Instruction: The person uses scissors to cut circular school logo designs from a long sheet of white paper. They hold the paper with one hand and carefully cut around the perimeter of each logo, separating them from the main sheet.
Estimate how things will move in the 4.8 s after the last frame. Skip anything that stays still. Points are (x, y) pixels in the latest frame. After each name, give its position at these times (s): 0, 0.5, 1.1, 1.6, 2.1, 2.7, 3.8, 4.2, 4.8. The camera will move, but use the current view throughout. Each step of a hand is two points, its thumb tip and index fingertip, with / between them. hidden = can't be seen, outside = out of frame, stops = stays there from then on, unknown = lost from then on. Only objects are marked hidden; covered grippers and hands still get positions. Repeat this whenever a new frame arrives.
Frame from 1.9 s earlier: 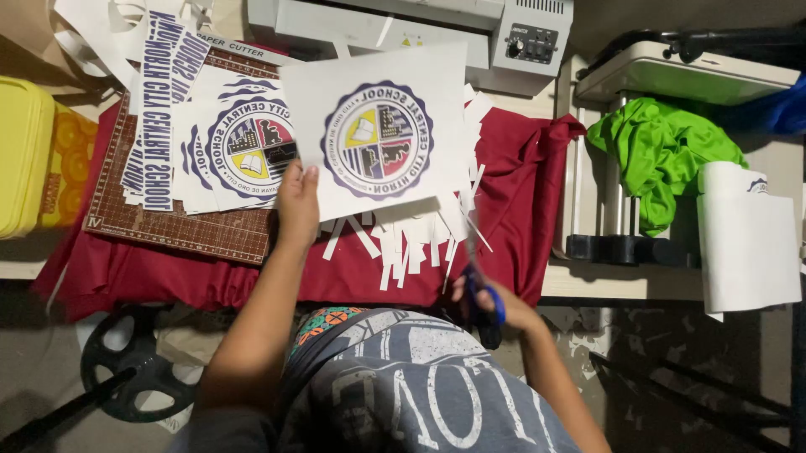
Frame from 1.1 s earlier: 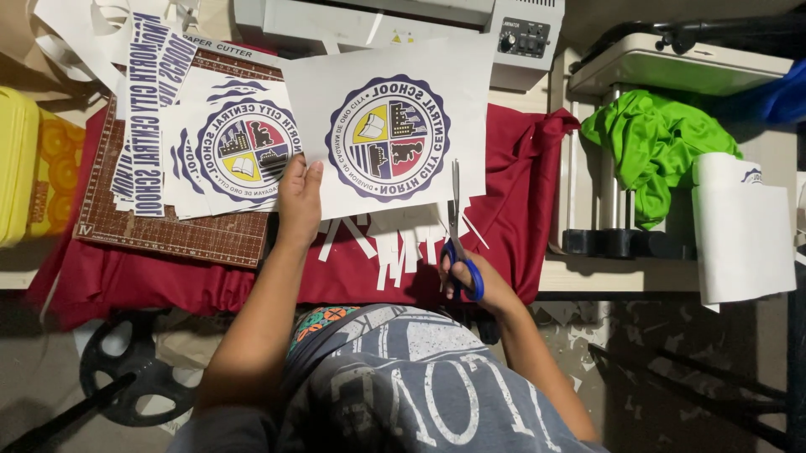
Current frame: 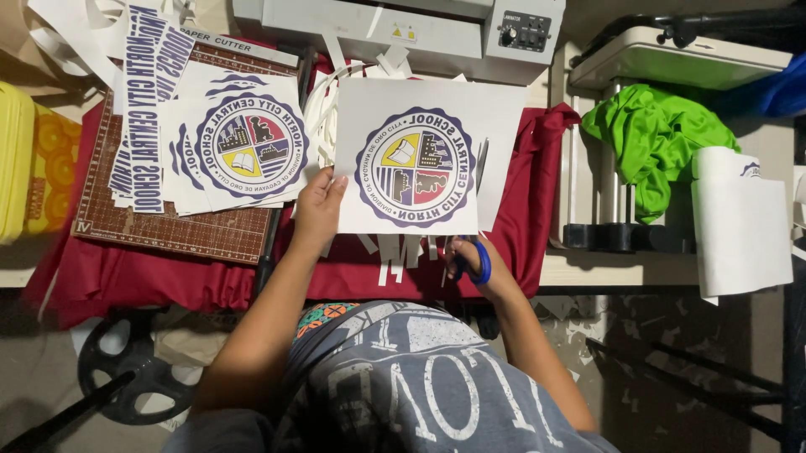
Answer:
blue-handled scissors: (474, 226) (484, 225) (489, 243) (503, 185) (506, 181) (451, 248) (453, 234) (457, 230) (471, 233)
square paper with one school logo: (416, 165) (425, 179) (428, 191) (413, 214) (414, 166) (376, 134) (385, 141) (395, 152) (412, 173)
left hand: (344, 178)/(352, 173) (353, 186)/(359, 181) (359, 194)/(368, 185) (348, 190)/(356, 182) (375, 191)/(382, 190) (326, 158)/(328, 162) (333, 157)/(329, 174) (346, 165)/(349, 166) (360, 180)/(366, 176)
right hand: (455, 243)/(453, 250) (465, 234)/(452, 239) (469, 230)/(458, 225) (479, 215)/(469, 211) (462, 205)/(464, 192) (465, 280)/(435, 266) (459, 263)/(442, 265) (451, 254)/(445, 260) (451, 247)/(451, 257)

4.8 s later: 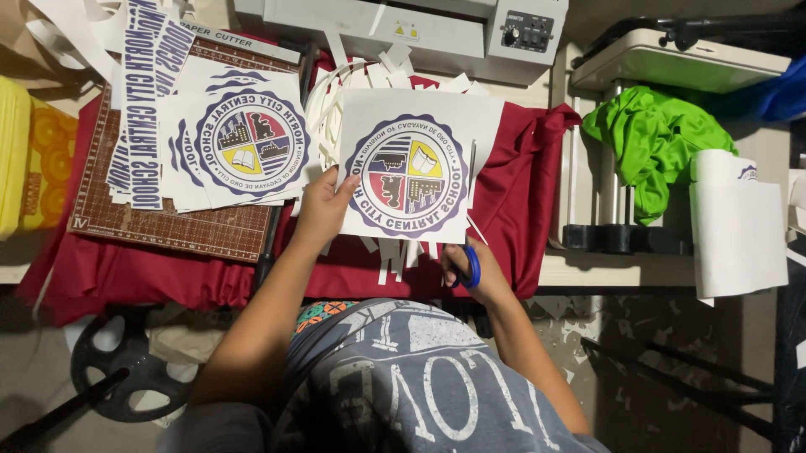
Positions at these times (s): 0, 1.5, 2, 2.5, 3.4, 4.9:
blue-handled scissors: (467, 233) (507, 197) (455, 245) (447, 239) (451, 235) (476, 244)
square paper with one school logo: (409, 172) (428, 180) (360, 139) (374, 141) (390, 159) (415, 199)
left hand: (357, 180)/(363, 175) (352, 186)/(379, 193) (312, 166)/(319, 169) (317, 161)/(317, 178) (337, 170)/(340, 172) (365, 192)/(370, 188)
right hand: (448, 247)/(448, 257) (471, 213)/(469, 207) (459, 275)/(440, 265) (455, 272)/(437, 270) (439, 257)/(441, 265) (454, 231)/(441, 232)

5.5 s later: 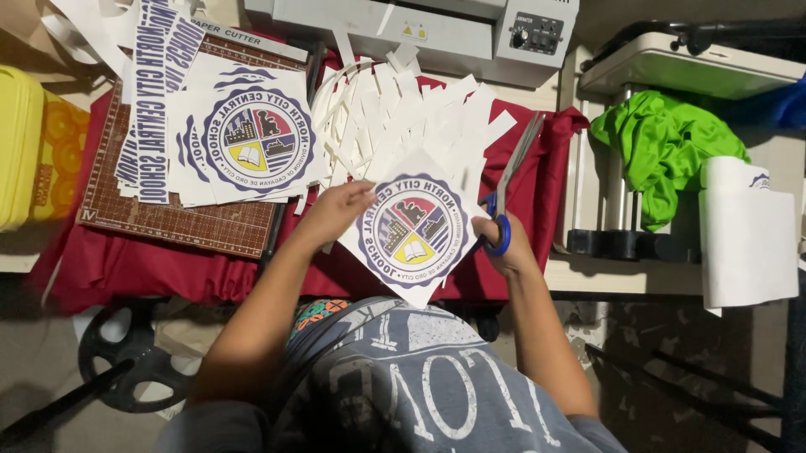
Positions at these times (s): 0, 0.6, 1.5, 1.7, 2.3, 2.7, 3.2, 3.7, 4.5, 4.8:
blue-handled scissors: (502, 193) (490, 195) (448, 238) (447, 238) (456, 230) (461, 234) (466, 232) (477, 239) (479, 240) (468, 208)
square paper with one school logo: (412, 229) (395, 157) (381, 142) (379, 142) (395, 159) (405, 165) (408, 173) (417, 187) (415, 194) (394, 179)
left hand: (373, 202)/(379, 193) (361, 174)/(366, 175) (341, 163)/(347, 159) (341, 164)/(349, 161) (355, 175)/(362, 173) (360, 179)/(367, 176) (366, 186)/(373, 182) (361, 182)/(361, 188) (364, 186)/(368, 187) (345, 180)/(347, 179)
right hand: (476, 221)/(474, 214) (458, 220)/(460, 222) (445, 261)/(439, 266) (441, 259)/(443, 268) (448, 251)/(443, 260) (455, 246)/(443, 255) (447, 243)/(447, 254) (452, 235)/(446, 234) (454, 235)/(447, 230) (452, 226)/(448, 231)

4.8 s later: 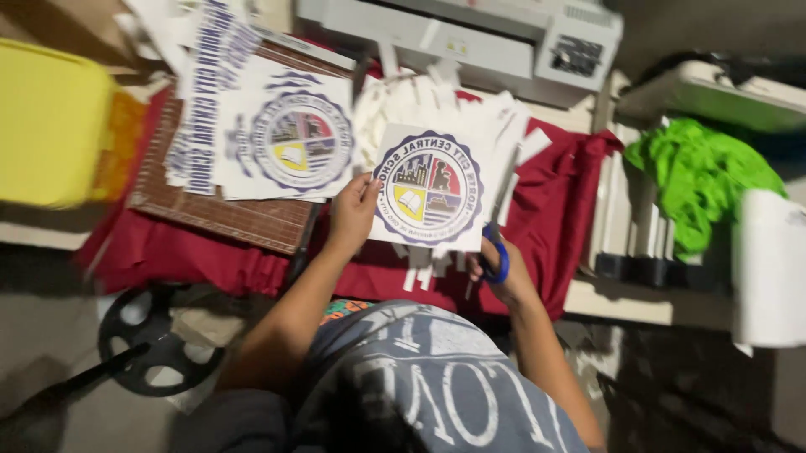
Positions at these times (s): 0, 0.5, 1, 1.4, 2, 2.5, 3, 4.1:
blue-handled scissors: (496, 223) (486, 222) (483, 226) (635, 246) (780, 429) (801, 396) (610, 290) (737, 325)
square paper with one school logo: (427, 187) (293, 129) (363, 130) (486, 158) stops
long paper sheet with a row of school logos: (771, 271) (771, 271) (771, 271) (771, 271) outside outside outside outside
left hand: (377, 184)/(379, 184) (260, 132)/(253, 121) (337, 166)/(330, 145) (468, 242)/(481, 227) (617, 321)/(642, 316) (669, 300)/(679, 286) (664, 215)/(648, 176) (552, 177)/(564, 113)
right hand: (479, 239)/(473, 244) (469, 238)/(468, 248) (469, 233)/(467, 244) (600, 247)/(593, 256) (751, 390)/(744, 402) (733, 351)/(734, 358) (622, 328)/(631, 310) (718, 323)/(717, 319)

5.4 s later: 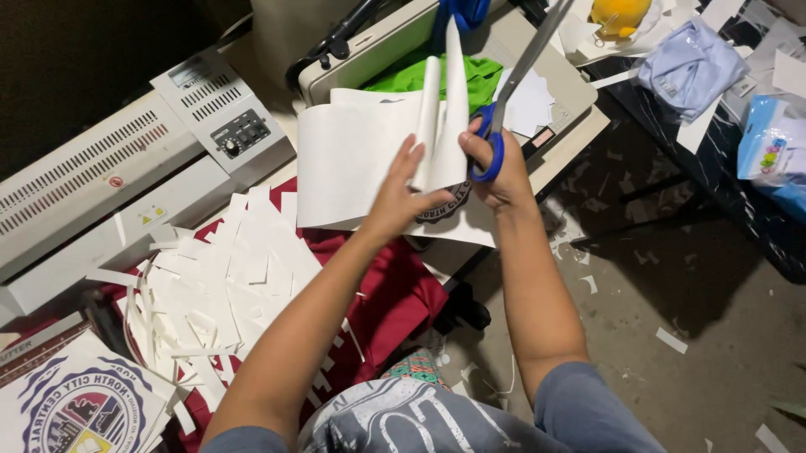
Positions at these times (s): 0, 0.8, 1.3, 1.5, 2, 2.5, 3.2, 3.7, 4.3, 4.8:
blue-handled scissors: (500, 107) (576, 164) (535, 215) (529, 196) (520, 165) (672, 101) (477, 131) (439, 116) (480, 83) (650, 46)
long paper sheet with a row of school logos: (397, 164) (389, 141) (380, 151) (383, 155) (388, 167) (399, 126) (343, 147) (296, 167) (295, 222) (418, 151)
left hand: (446, 189)/(425, 147) (318, 125)/(325, 126) (221, 213)/(204, 194) (233, 239)/(219, 221) (266, 256)/(258, 238) (230, 272)/(223, 256) (173, 299)/(166, 269) (42, 364)/(42, 340) outside (276, 308)/(276, 301)
right hand: (463, 138)/(471, 130) (535, 185)/(545, 185) (517, 207)/(506, 214) (519, 190)/(505, 198) (485, 161)/(498, 146) (630, 86)/(640, 71) (458, 141)/(461, 142) (428, 153)/(435, 127) (506, 82)/(503, 59) (656, 39)/(670, 27)

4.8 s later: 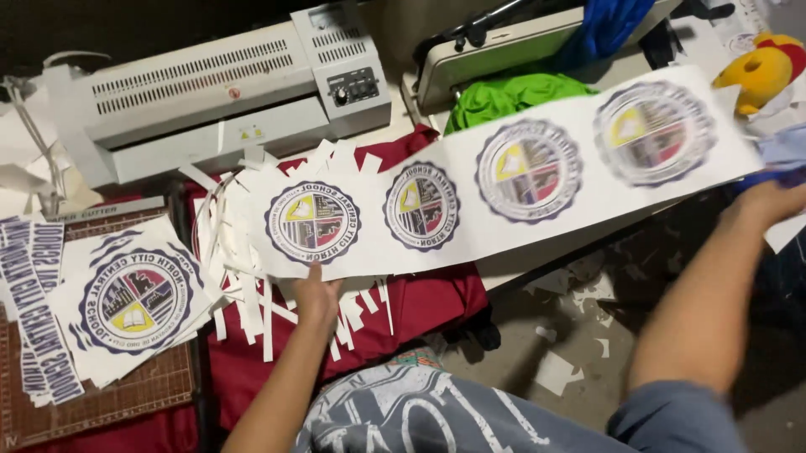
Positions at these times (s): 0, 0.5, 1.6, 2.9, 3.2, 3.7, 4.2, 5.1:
blue-handled scissors: (781, 174) (422, 241) (384, 255) (405, 309) (398, 303) (394, 291) (393, 276) (384, 252)
long paper sheet with a row of school logos: (516, 176) (503, 175) (475, 190) (470, 186) (469, 186) (475, 194) (476, 199) (507, 184)
left hand: (315, 261)/(316, 254) (322, 272)/(319, 265) (279, 255)/(275, 251) (266, 261)/(275, 259) (267, 259)/(275, 259) (273, 261)/(277, 260) (272, 264)/(279, 260) (266, 265)/(272, 262)
right hand: (791, 170)/outside (414, 238)/(416, 224) (407, 269)/(407, 262) (416, 328)/(418, 349) (406, 321)/(409, 340) (397, 306)/(400, 324) (395, 279)/(394, 304) (374, 257)/(377, 273)

